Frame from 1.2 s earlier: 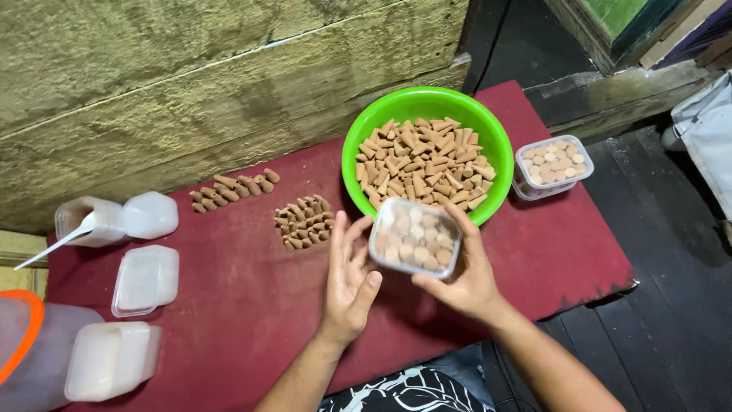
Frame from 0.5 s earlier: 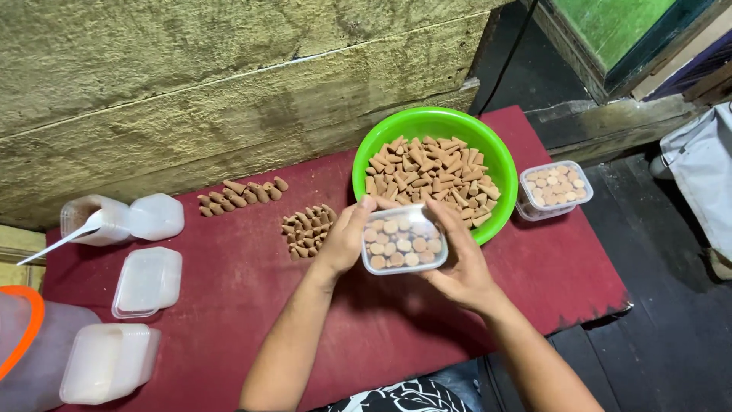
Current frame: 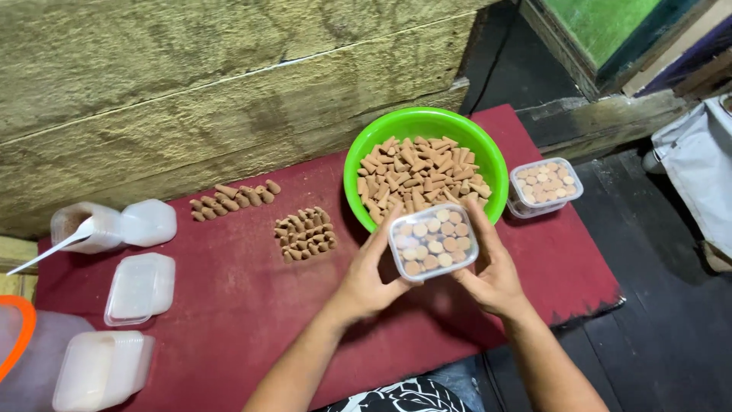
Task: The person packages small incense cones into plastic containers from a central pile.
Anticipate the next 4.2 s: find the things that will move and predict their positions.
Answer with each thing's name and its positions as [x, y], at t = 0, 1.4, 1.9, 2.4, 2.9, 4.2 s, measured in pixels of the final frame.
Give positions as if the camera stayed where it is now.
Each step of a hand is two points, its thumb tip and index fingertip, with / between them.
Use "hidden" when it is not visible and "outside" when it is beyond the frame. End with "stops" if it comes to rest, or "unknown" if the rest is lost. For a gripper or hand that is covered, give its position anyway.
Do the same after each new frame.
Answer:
lidded clear plastic container filled with incense cones: [433, 241] [549, 238] stops
empty clear plastic container: [96, 370] [96, 370] [96, 370] [96, 370] [96, 370] [59, 383]
left hand: [420, 283]/[398, 207] [530, 264]/[521, 229] [530, 264]/[521, 228] [512, 277]/[515, 244] [357, 302]/[352, 312] [98, 403]/outside
right hand: [449, 266]/[475, 202] [562, 261]/[589, 232] [567, 260]/[589, 232] [583, 261]/[604, 240] [576, 275]/[544, 280] [82, 373]/[80, 375]

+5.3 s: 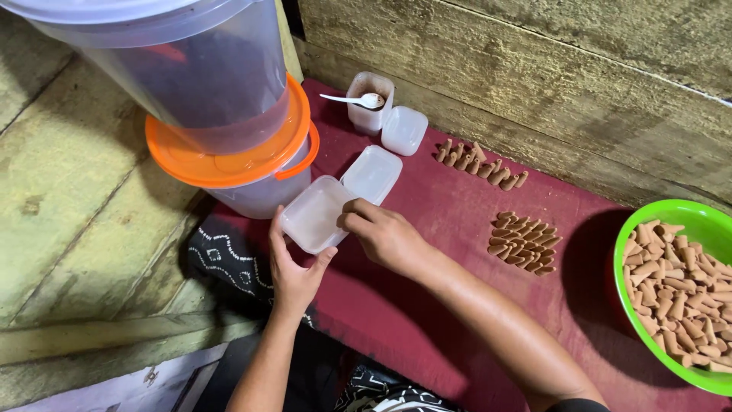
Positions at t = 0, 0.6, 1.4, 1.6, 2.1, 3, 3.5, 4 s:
empty clear plastic container: [317, 214] [321, 217] [430, 222] [538, 261] [644, 303] [631, 299] [626, 288] [622, 285]
left hand: [335, 247]/[278, 208] [333, 247]/[287, 210] [394, 255]/[378, 200] [501, 282]/[507, 225] [610, 275]/[627, 259] [619, 278]/[637, 271] [601, 267]/[627, 272] [589, 255]/[618, 261]
right hand: [348, 223]/[347, 229] [348, 228]/[348, 232] [454, 243]/[442, 239] [552, 283]/[545, 276] [657, 331]/[672, 299] [615, 329]/[635, 290] [624, 340]/[638, 297] [600, 330]/[623, 283]

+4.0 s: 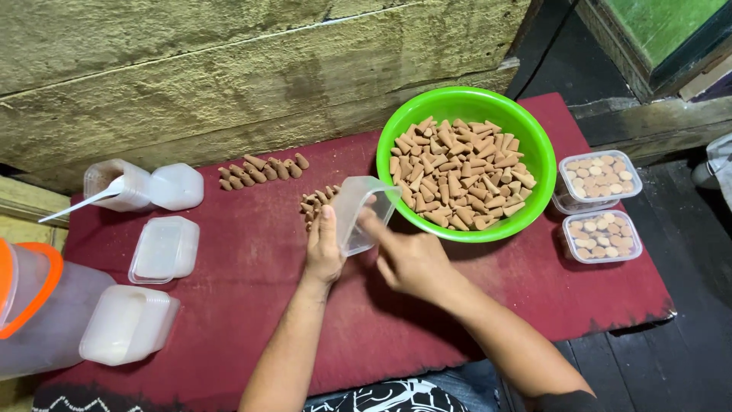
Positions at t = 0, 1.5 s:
empty clear plastic container: [365, 214] [270, 241]
left hand: [324, 209]/[361, 193] [218, 243]/[264, 199]
right hand: [384, 257]/[362, 213] [286, 289]/[269, 280]

